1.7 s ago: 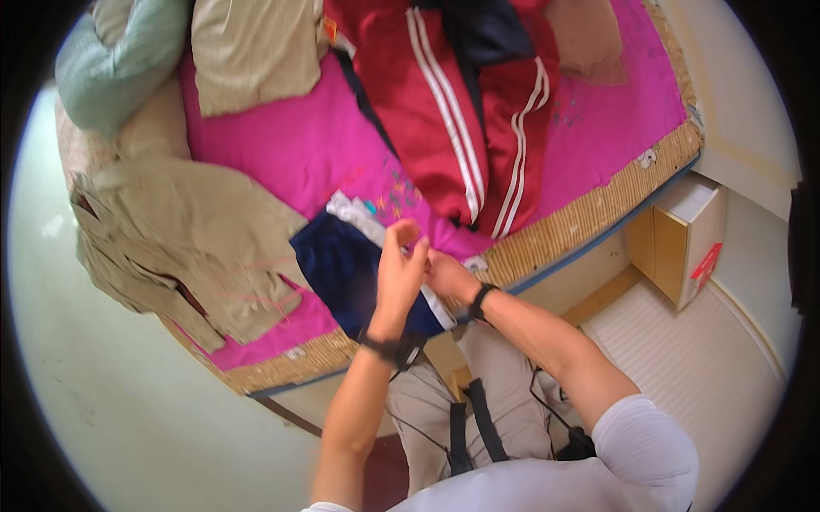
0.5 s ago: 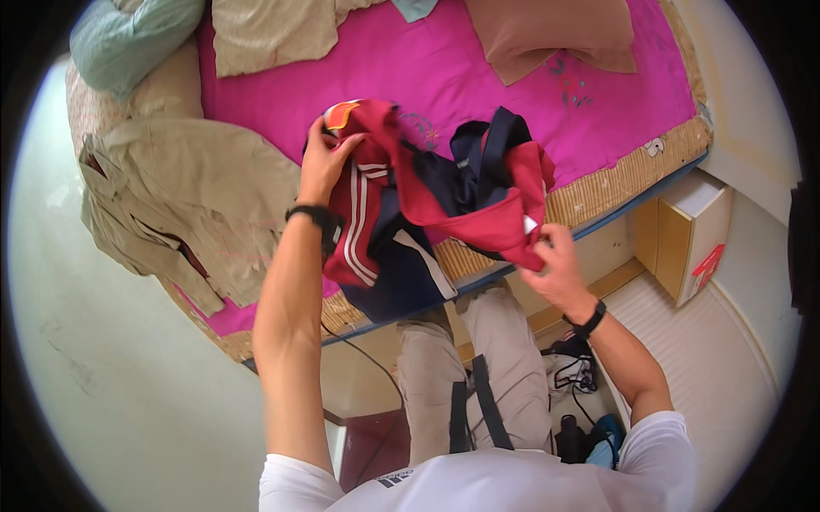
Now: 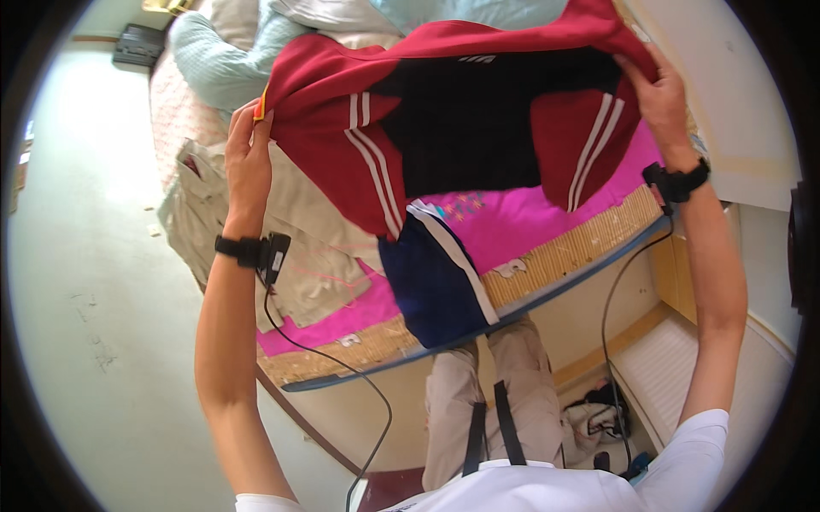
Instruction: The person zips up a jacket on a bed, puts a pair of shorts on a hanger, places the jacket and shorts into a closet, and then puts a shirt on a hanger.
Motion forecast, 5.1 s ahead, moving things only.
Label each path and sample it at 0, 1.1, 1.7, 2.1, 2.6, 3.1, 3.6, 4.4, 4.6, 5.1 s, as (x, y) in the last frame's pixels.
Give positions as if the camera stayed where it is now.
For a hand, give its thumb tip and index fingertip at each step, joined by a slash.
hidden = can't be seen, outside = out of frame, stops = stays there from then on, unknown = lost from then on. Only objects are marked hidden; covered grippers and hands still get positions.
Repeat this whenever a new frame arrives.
red and navy track jacket: (455, 122) (470, 219) (466, 223) (453, 218) (460, 208) (461, 212) (458, 209) (450, 223) (457, 227) (468, 226)
left hand: (273, 113)/(275, 105) (400, 299)/(400, 298) (409, 262)/(410, 264) (401, 239)/(416, 234) (409, 216)/(439, 208) (436, 232)/(441, 238) (391, 223)/(413, 209) (400, 238)/(418, 234) (399, 234)/(390, 232) (404, 249)/(394, 249)
right hand: (620, 57)/(623, 43) (513, 321)/(515, 318) (434, 233)/(438, 238) (426, 215)/(426, 209) (435, 247)/(442, 234) (432, 253)/(434, 246) (418, 255)/(420, 251) (422, 183)/(426, 184) (429, 169)/(440, 163) (564, 226)/(564, 225)

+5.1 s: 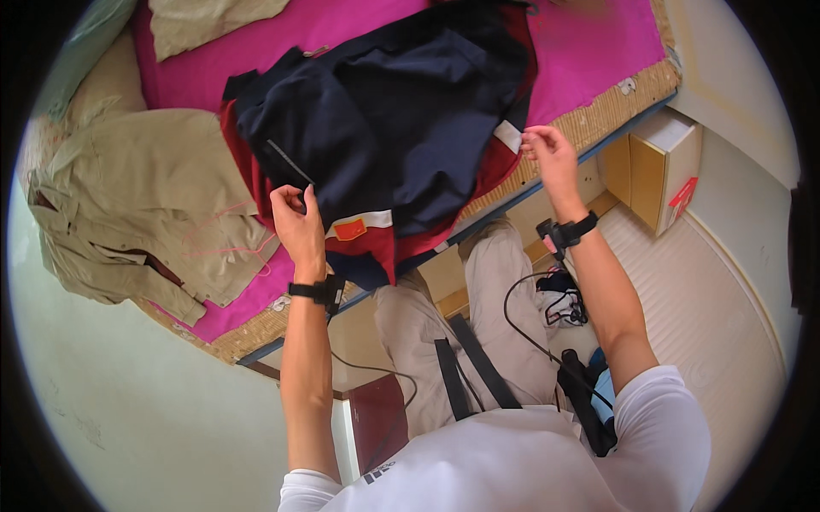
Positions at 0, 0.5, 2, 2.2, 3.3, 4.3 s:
red and navy track jacket: (391, 134) (373, 129) (367, 137) (374, 135) (360, 144) (355, 143)
left hand: (309, 188)/(295, 191) (518, 109)/(504, 84) (286, 187)/(300, 170) (302, 187)/(299, 187) (423, 186)/(411, 200) (327, 148)/(333, 141)
right hand: (529, 133)/(527, 131) (523, 70)/(516, 66) (367, 165)/(367, 142) (373, 160)/(362, 165) (372, 141)/(365, 140) (439, 157)/(424, 154)

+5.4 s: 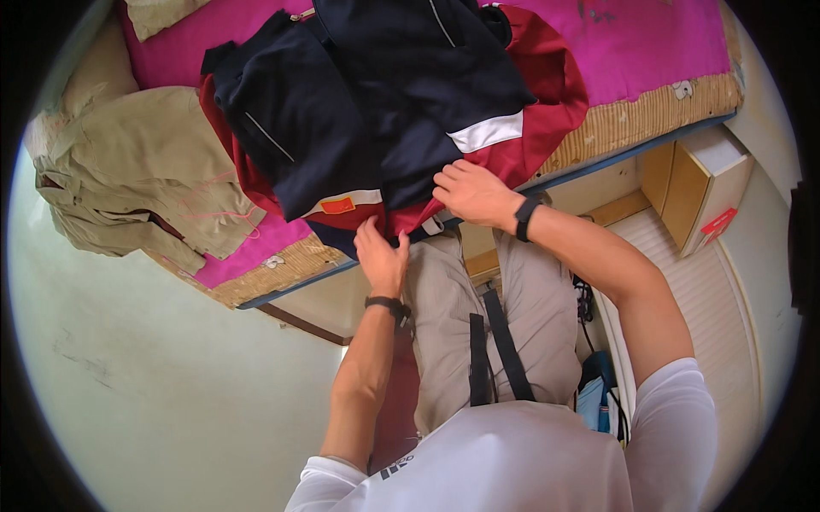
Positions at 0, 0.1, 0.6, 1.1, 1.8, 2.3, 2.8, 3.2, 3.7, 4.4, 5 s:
red and navy track jacket: (384, 115) (386, 112) (415, 125) (439, 114) outside (500, 65) (500, 65) (500, 65) (500, 65) (509, 107) (548, 268)
left hand: (396, 229)/(378, 222) (380, 236)/(366, 229) (338, 260)/(328, 244) (321, 276)/(308, 277) (124, 371)/(97, 408) (400, 265)/(396, 257) (347, 244)/(355, 241) (350, 254)/(358, 252) (386, 240)/(387, 234) (481, 201)/(474, 190) (623, 412)/(628, 393)
right hand: (452, 201)/(451, 196) (460, 192)/(457, 188) (584, 191)/(582, 171) (703, 166)/(719, 147) unknown

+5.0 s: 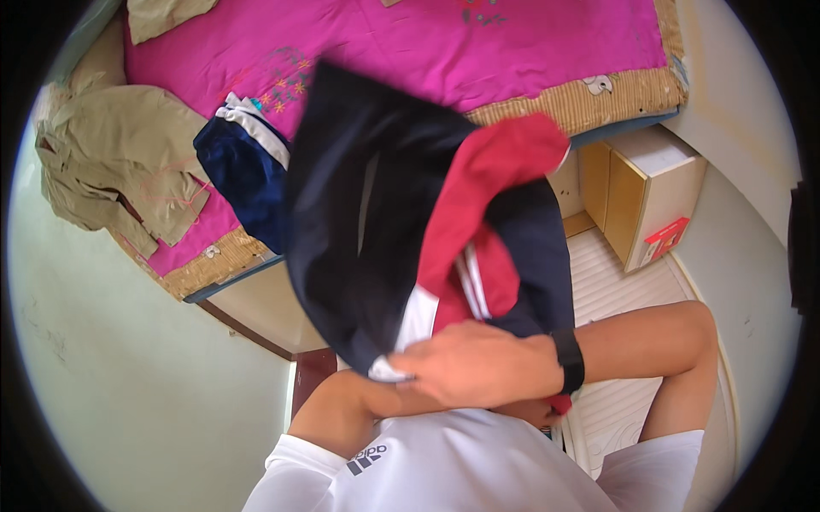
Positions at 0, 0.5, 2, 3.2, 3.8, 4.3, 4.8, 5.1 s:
red and navy track jacket: (423, 230) (108, 274) hidden hidden hidden hidden hidden hidden
navy shorts with white stripe: (246, 173) (246, 173) (246, 173) (268, 180) (246, 290) (219, 399) outside hidden
pink wire hanger: hidden hidden hidden (166, 197) (167, 211) (97, 372) (109, 390) (108, 454)
left hand: (558, 411)/(563, 392) (578, 20)/(574, 7) (305, 244)/(310, 243) (208, 200)/(199, 200) (206, 216)/(211, 211) (138, 330)/(132, 321) (129, 335)/(130, 322) (127, 344)/(124, 340)
right hand: (410, 380)/(407, 365) outside (408, 140)/(415, 121) (253, 116)/(266, 94) (283, 331)/(258, 321) (280, 426)/(248, 432) outside unknown

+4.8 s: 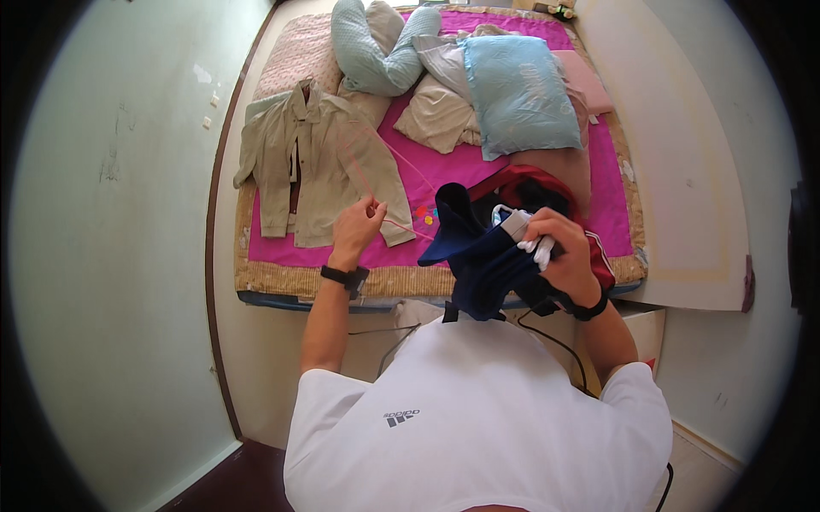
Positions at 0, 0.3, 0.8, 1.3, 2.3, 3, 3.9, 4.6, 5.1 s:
navy shorts with white stripe: (484, 256) (532, 253) (522, 239) (507, 246) (477, 253) (413, 262) (380, 272) (443, 253) (462, 250)
pink wire hanger: (391, 192) (427, 179) (517, 152) (428, 104) (393, 171) (380, 218) (363, 266) (418, 273) (465, 265)
left hand: (378, 208)/(375, 208) (431, 198)/(431, 196) (467, 181)/(474, 178) (385, 79)/(400, 75) (435, 208)/(442, 218) (420, 249)/(424, 237) (335, 265)/(370, 249) (370, 224)/(417, 226) (367, 182)/(456, 190)
right hand: (527, 251)/(530, 237) (577, 228)/(585, 218) (577, 216)/(583, 200) (579, 219)/(589, 208) (494, 231)/(505, 221) (456, 295)/(463, 281) (469, 259)/(464, 252) (538, 257)/(536, 252) (573, 278)/(563, 281)

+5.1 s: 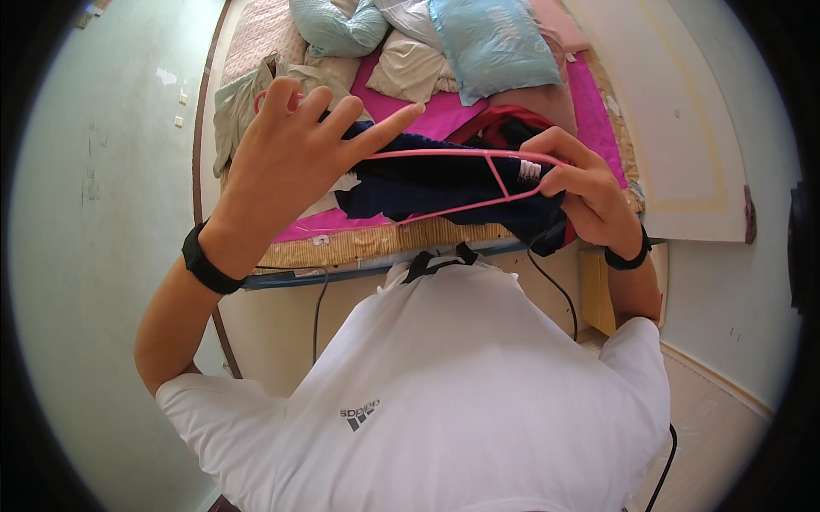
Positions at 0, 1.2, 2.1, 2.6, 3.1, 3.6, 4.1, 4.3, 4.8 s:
navy shorts with white stripe: (442, 179) (414, 181) (456, 199) (465, 185) (454, 190) (453, 192) (446, 197) (448, 204) (442, 208)
pink wire hanger: (442, 186) (371, 178) (425, 199) (423, 204) (411, 204) (423, 210) (416, 225) (415, 232) (408, 230)
left hand: (328, 120)/(420, 110) (351, 122)/(401, 101) (378, 180)/(415, 156) (357, 153)/(421, 136) (340, 157)/(406, 139) (349, 163)/(412, 139) (345, 181)/(357, 169) (347, 194)/(350, 192) (370, 180)/(376, 178)
right hand: (565, 190)/(554, 191) (525, 222)/(524, 222) (529, 207)/(521, 191) (533, 181)/(551, 169) (543, 188)/(542, 181) (536, 186)/(521, 166) (546, 196)/(541, 177) (543, 198)/(538, 179) (493, 183)/(495, 155)

